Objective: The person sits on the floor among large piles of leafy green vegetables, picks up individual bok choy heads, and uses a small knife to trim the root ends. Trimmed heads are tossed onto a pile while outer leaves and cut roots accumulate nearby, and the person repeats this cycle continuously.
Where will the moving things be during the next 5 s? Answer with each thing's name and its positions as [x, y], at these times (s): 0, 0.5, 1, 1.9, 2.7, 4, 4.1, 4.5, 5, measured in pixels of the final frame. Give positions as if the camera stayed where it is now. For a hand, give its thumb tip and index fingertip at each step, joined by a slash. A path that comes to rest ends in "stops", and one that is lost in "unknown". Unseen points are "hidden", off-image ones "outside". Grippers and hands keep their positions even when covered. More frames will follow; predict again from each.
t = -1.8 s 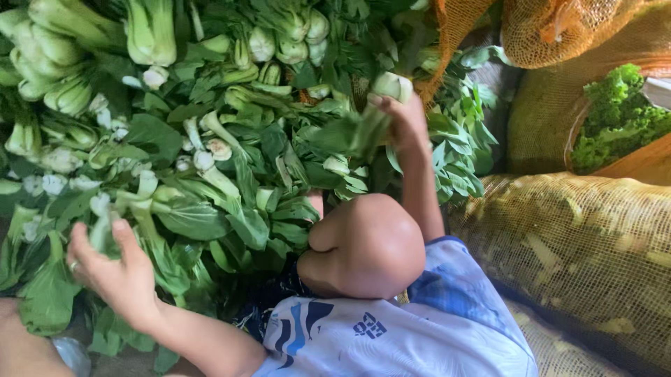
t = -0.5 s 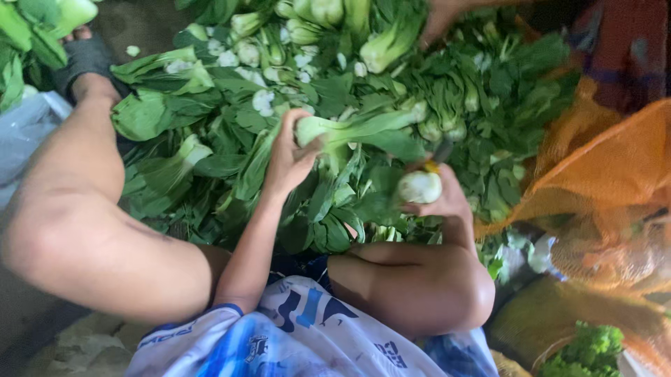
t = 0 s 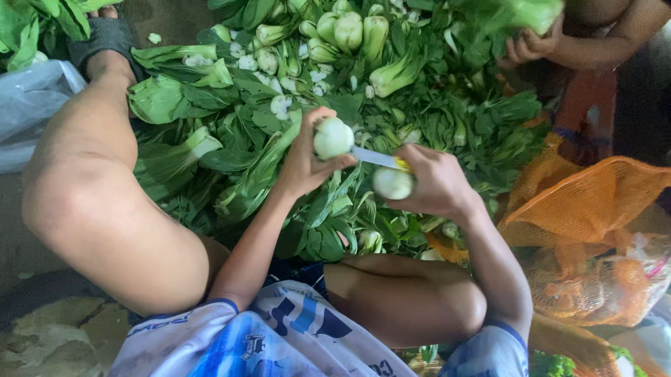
small knife with yellow handle: [394, 162] [346, 158] [380, 121] [384, 141] [419, 161] [359, 154] [341, 161] [348, 165] [303, 164]
small bok choy head: [393, 183] [352, 175] [370, 154] [285, 140] hidden hidden hidden hidden hidden
slender bok choy head: [333, 138] [327, 139] [335, 129] [271, 108] hidden hidden hidden hidden hidden
pale green bok choy head: hidden hidden hidden hidden hidden [312, 161] [288, 147] [279, 147] [283, 149]
left hand: [354, 164]/[332, 115] [347, 171]/[329, 127] [338, 132]/[325, 105] [264, 104]/[275, 91] [240, 108]/[245, 105] [309, 173]/[308, 137] [292, 168]/[286, 126] [299, 174]/[273, 122] [290, 174]/[279, 134]
right hand: [389, 199]/[397, 159] [346, 182]/[355, 151] [360, 175]/[361, 130] [373, 144]/[375, 137] [402, 167]/[433, 149] [341, 169]/[334, 148] [332, 167]/[327, 156] [352, 167]/[360, 164] [314, 140]/[325, 151]

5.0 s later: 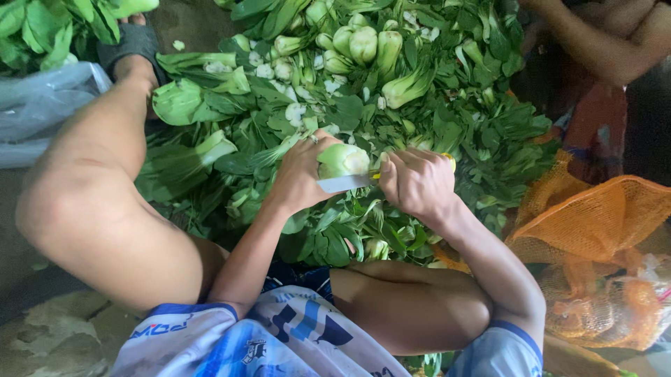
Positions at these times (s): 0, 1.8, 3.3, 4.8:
small knife with yellow handle: [371, 178] [391, 167] [387, 170] [447, 184]
right hand: [386, 155]/[392, 166] [375, 181]/[386, 163] [400, 154]/[404, 170] [427, 179]/[424, 179]

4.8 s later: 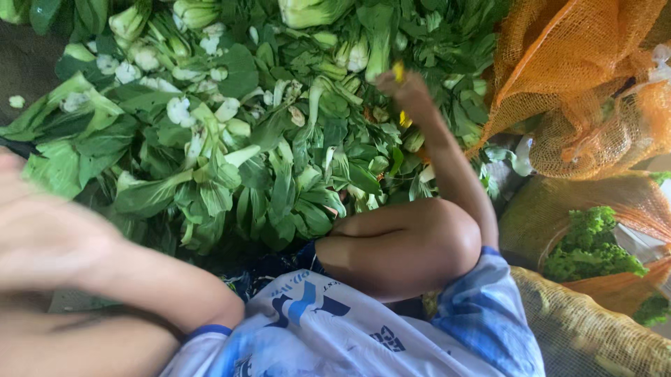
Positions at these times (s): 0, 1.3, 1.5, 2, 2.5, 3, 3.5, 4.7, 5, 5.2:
small knife with yellow handle: [398, 73] [304, 122] [311, 122] [328, 80] [315, 81] [382, 114] [422, 87] [379, 68] [268, 144] [247, 153]
small bok choy head: hidden [280, 114] [287, 122] [302, 97] [293, 101] hidden hidden hidden hidden hidden
large bok choy head: hidden hidden hidden hidden hidden hidden hidden [206, 111] [217, 124] [207, 121]
left hand: [4, 182]/[17, 162] [307, 143]/[272, 100] [309, 149]/[280, 107] [284, 93]/[282, 69] [303, 127]/[304, 101] outside [126, 138]/[132, 130] [251, 136]/[189, 91] [261, 149]/[196, 101] [257, 152]/[189, 105]
right hand: [372, 80]/[372, 80] [304, 97]/[323, 107] [310, 84]/[331, 97] [323, 107]/[313, 87] [306, 97]/[301, 93] [366, 124]/[362, 118] [397, 99]/[440, 53] [353, 94]/[349, 85] [268, 158]/[303, 125] [241, 169]/[281, 133]

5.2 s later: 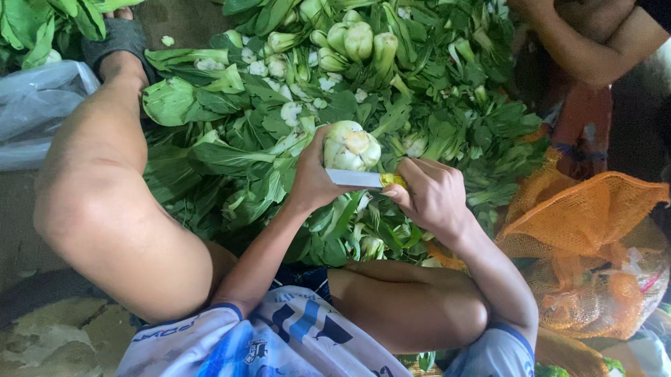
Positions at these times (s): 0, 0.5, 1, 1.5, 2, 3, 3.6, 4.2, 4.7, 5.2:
small knife with yellow handle: [382, 180] [376, 168] [381, 156] [385, 145] [407, 161] [395, 151] [414, 151] [423, 162] [475, 216] [439, 173]
large bok choy head: [351, 148] [352, 147] [353, 154] [359, 148] [372, 167] [344, 164] [341, 142] [230, 27] hidden hidden
left hand: [371, 184]/[346, 132] [371, 176]/[340, 132] [370, 185]/[350, 137] [344, 171]/[351, 139] [334, 190]/[307, 131] [354, 195]/[347, 145] [332, 127]/[331, 137] [234, 75]/[246, 60] [221, 123]/[231, 135] [288, 133]/[295, 140]
right hand: [380, 188]/[406, 180] [376, 170]/[399, 171] [396, 152]/[392, 155] [360, 178]/[366, 151] [376, 193]/[383, 159] [402, 150]/[417, 158] [415, 143]/[400, 157] [424, 154]/[414, 168] [460, 208]/[458, 205] [426, 164]/[451, 173]

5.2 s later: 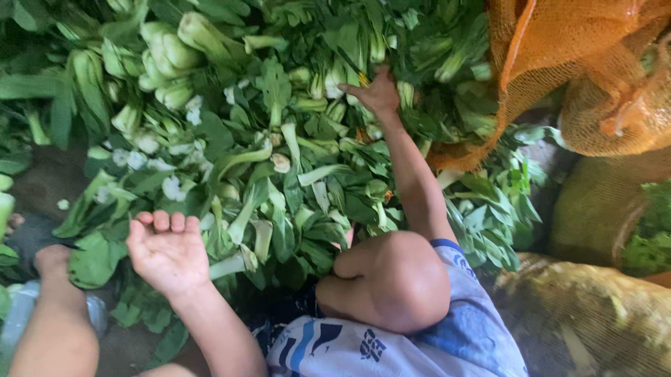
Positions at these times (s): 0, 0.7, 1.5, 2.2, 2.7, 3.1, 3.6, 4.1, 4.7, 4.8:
small knife with yellow handle: [363, 79] [372, 73] [366, 78] [394, 90] [274, 140] [253, 154] [231, 158] [124, 255] [162, 142] [145, 171]
plump bok choy head: [367, 98] [365, 94] [360, 99] [369, 113] [288, 189] [245, 208] [245, 222] stops
long leafy bok choy head: hidden hidden hidden hidden [225, 155] [183, 191] [158, 236] [112, 250] [115, 243] [95, 241]
left hand: [131, 225]/[146, 223] [159, 206]/[171, 205] [185, 192]/[196, 194] [250, 188]/[249, 178] [264, 234]/[248, 199] [230, 230]/[219, 186] [197, 240]/[127, 225] [166, 263]/[104, 230] [156, 265]/[101, 219] [117, 277]/[85, 211]
right hand: [337, 86]/[380, 64] [354, 96]/[371, 83] [345, 101]/[362, 86] [370, 111]/[379, 105] [278, 175]/[262, 152] [242, 174]/[246, 175] [215, 176]/[235, 181] [89, 236]/[137, 230] [139, 123]/[171, 145] [149, 194]/[148, 181]

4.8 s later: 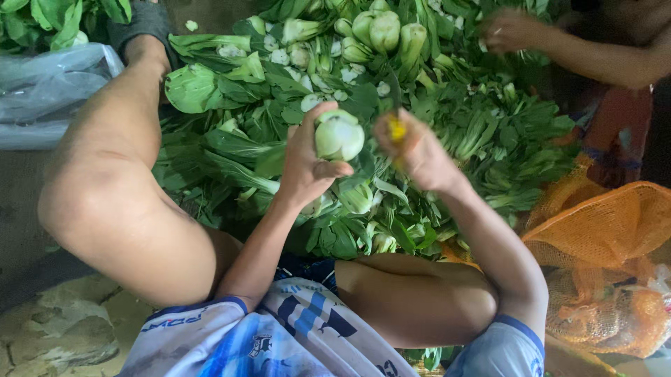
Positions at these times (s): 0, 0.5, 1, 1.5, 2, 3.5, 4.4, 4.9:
small knife with yellow handle: [396, 126] [512, 111] [557, 137] [446, 177] [387, 182] [415, 149] [448, 128] [468, 128]
plump bok choy head: [355, 196] [355, 196] [365, 194] [345, 154] [353, 155] [374, 155] [397, 140] [356, 130]
long leafy bok choy head: [339, 136] [463, 132] [514, 146] [429, 195] [387, 201] [407, 185] [428, 163] [380, 165]
left hand: [349, 173]/[335, 110] [317, 124]/[287, 90] [350, 211]/[376, 178] [360, 200]/[344, 123] [372, 190]/[350, 129] [356, 146]/[359, 133] [369, 160]/[353, 138] [367, 112]/[387, 118]
right hand: [386, 140]/[379, 129] [476, 140]/[473, 111] [551, 152]/[538, 126] [411, 207]/[439, 165] [372, 203]/[395, 175] [399, 206]/[395, 134] [420, 174]/[424, 114] [460, 138]/[457, 120]

